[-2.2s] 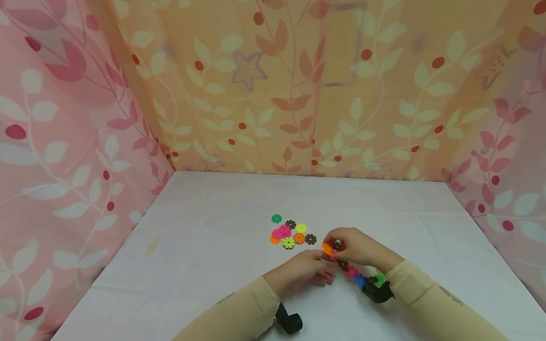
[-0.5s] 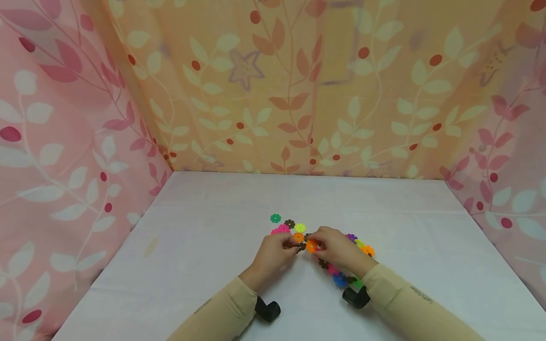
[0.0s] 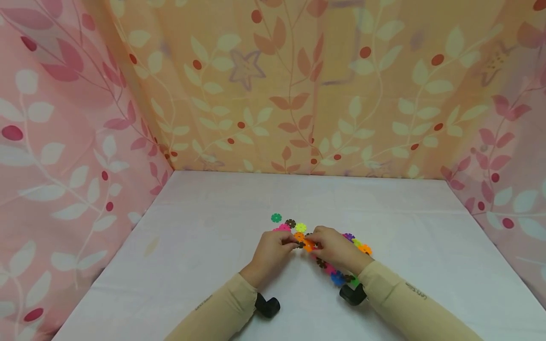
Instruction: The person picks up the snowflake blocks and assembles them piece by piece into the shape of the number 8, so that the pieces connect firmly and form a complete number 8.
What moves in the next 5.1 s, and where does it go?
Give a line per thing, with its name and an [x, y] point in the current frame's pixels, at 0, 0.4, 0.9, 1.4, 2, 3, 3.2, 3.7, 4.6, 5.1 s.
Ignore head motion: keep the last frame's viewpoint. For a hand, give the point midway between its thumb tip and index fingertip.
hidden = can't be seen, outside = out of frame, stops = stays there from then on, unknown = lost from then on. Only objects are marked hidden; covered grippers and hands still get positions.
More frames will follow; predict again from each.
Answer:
brown snowflake block: [299, 244] [300, 246] [304, 238] [304, 237] [302, 240] [302, 238] [302, 239] [306, 235] stops
yellow-green snowflake block: [288, 243] [288, 243] [288, 243] [289, 244] [292, 239] [293, 237] [295, 239] [297, 233] stops
left hand: [299, 247] [297, 247] [283, 243] [285, 246] [288, 239] [290, 239] [291, 240] [285, 243] [287, 242] [289, 239]
right hand: [306, 249] [305, 251] [306, 244] [303, 243] [303, 245] [301, 242] [301, 242] [303, 236] [298, 234] [297, 235]

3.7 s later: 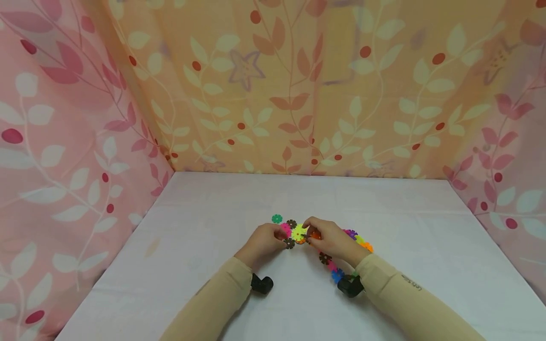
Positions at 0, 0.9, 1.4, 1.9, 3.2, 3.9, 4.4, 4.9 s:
multicolored snowflake block ring assembly: [341, 259] [341, 259] [340, 259] [340, 259] [338, 265] [342, 261] [342, 268] [342, 277]
brown snowflake block: [306, 236] [308, 235] [307, 234] [307, 235] hidden [345, 221] [346, 231] [341, 236]
yellow-green snowflake block: [298, 234] [299, 233] [299, 233] [297, 235] [313, 217] [345, 211] [345, 221] [338, 225]
brown snowflake block: [289, 243] [289, 240] [287, 236] [286, 236] [304, 214] [339, 206] [340, 214] [330, 220]
left hand: [285, 244] [288, 243] [289, 240] [287, 239] [321, 253] [315, 240] [309, 242] [309, 243]
right hand: [304, 237] [298, 235] [298, 236] [296, 237] [312, 220] [340, 215] [339, 220] [330, 225]

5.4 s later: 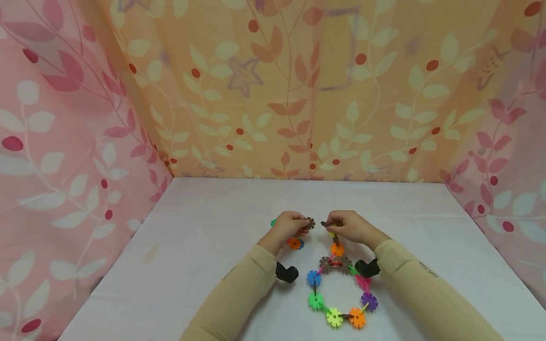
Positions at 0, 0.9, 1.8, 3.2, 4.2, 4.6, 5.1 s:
brown snowflake block: [309, 224] [313, 221] [318, 218] [317, 220] [318, 221] stops
orange snowflake block: [294, 243] [294, 243] [294, 243] [306, 221] [309, 219] stops
left hand: [310, 225] [312, 218] [294, 240] [302, 222] [307, 221] [306, 224] [289, 237]
right hand: [326, 230] [321, 229] [321, 220] [315, 224] stops

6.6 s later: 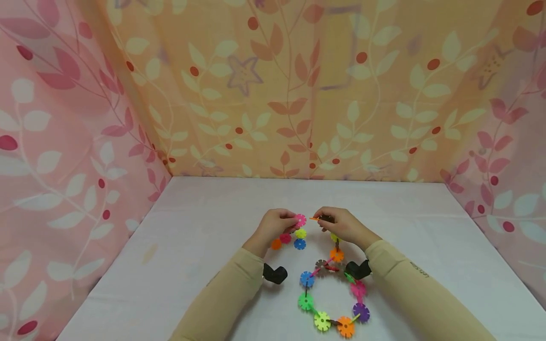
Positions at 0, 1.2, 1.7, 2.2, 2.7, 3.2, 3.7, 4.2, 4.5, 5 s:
pink snowflake block: [300, 221] [304, 219] [305, 218] [305, 220] [303, 219] [305, 219] [305, 219] [305, 221] [307, 218] [314, 220]
left hand: [297, 220] [301, 218] [303, 217] [304, 220] [301, 216] [301, 216] [303, 217] [305, 220] [302, 218] [277, 239]

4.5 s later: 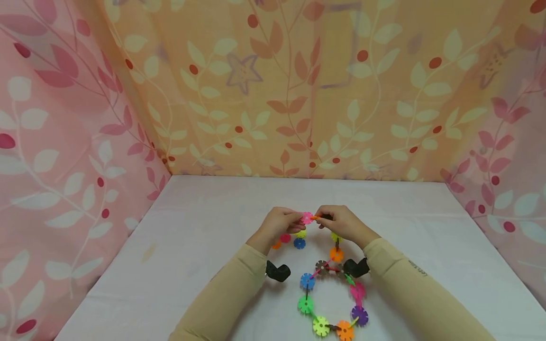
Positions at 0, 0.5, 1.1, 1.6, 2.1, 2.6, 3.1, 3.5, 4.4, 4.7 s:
brown snowflake block: [337, 245] [341, 250] [342, 252] [341, 253] [339, 256] [339, 256] [336, 259] [336, 258] [343, 255] [345, 262]
yellow-green snowflake block: [335, 237] [341, 240] [343, 243] [343, 244] [341, 245] [341, 245] [339, 248] [339, 248] [348, 247] [352, 255]
brown snowflake block: hidden [330, 219] hidden hidden hidden hidden [328, 232] [330, 232] [343, 229] [347, 235]
pink snowflake block: [307, 218] [314, 220] [316, 218] [317, 218] [317, 217] [316, 217] [316, 220] [317, 218] [336, 214] [342, 223]
orange snowflake block: [277, 244] [277, 244] [283, 232] [305, 221] [308, 221] [306, 219] [306, 220] [307, 218] [326, 212] [332, 220]
left hand: [302, 218] [276, 238] [282, 237] [305, 225] [306, 225] [305, 222] [305, 222] [307, 221] [287, 237] [286, 241]
right hand: [315, 223] [316, 221] [314, 220] [315, 220] [314, 221] [313, 220] [312, 222] [312, 221] [331, 218] [339, 226]

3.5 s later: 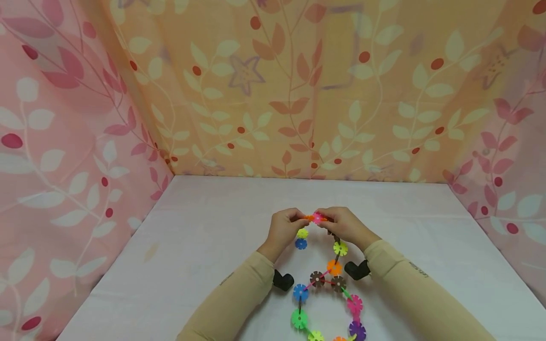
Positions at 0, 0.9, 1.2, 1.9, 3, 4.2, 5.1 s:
multicolored snowflake block ring assembly: [328, 297] [326, 288] [323, 292] [319, 288] [315, 290] stops
brown snowflake block: [337, 259] [345, 255] [346, 262] [347, 267] [346, 274] [346, 271] [342, 270]
yellow-green snowflake block: [340, 248] [350, 248] [353, 255] [356, 262] [355, 270] [354, 265] [349, 263]
brown snowflake block: hidden [347, 237] [352, 243] hidden [356, 259] [353, 254] [348, 252]
brown snowflake block: [331, 232] [345, 230] [348, 235] [357, 247] [355, 252] [351, 246] [345, 244]
pink snowflake block: [318, 218] [337, 215] [343, 223] [352, 229] [343, 233] hidden hidden
orange snowflake block: [309, 218] [328, 213] [334, 220] [344, 226] [334, 233] [328, 229] [323, 225]
pink snowflake block: [287, 237] [287, 237] [287, 237] [287, 237] [289, 237] [302, 227] [312, 224]
left hand: [308, 221] [289, 237] [287, 241] [288, 241] [288, 241] [301, 227] [309, 223]
right hand: [314, 221] [333, 219] [341, 226] [351, 234] [335, 238] [326, 232] [321, 229]

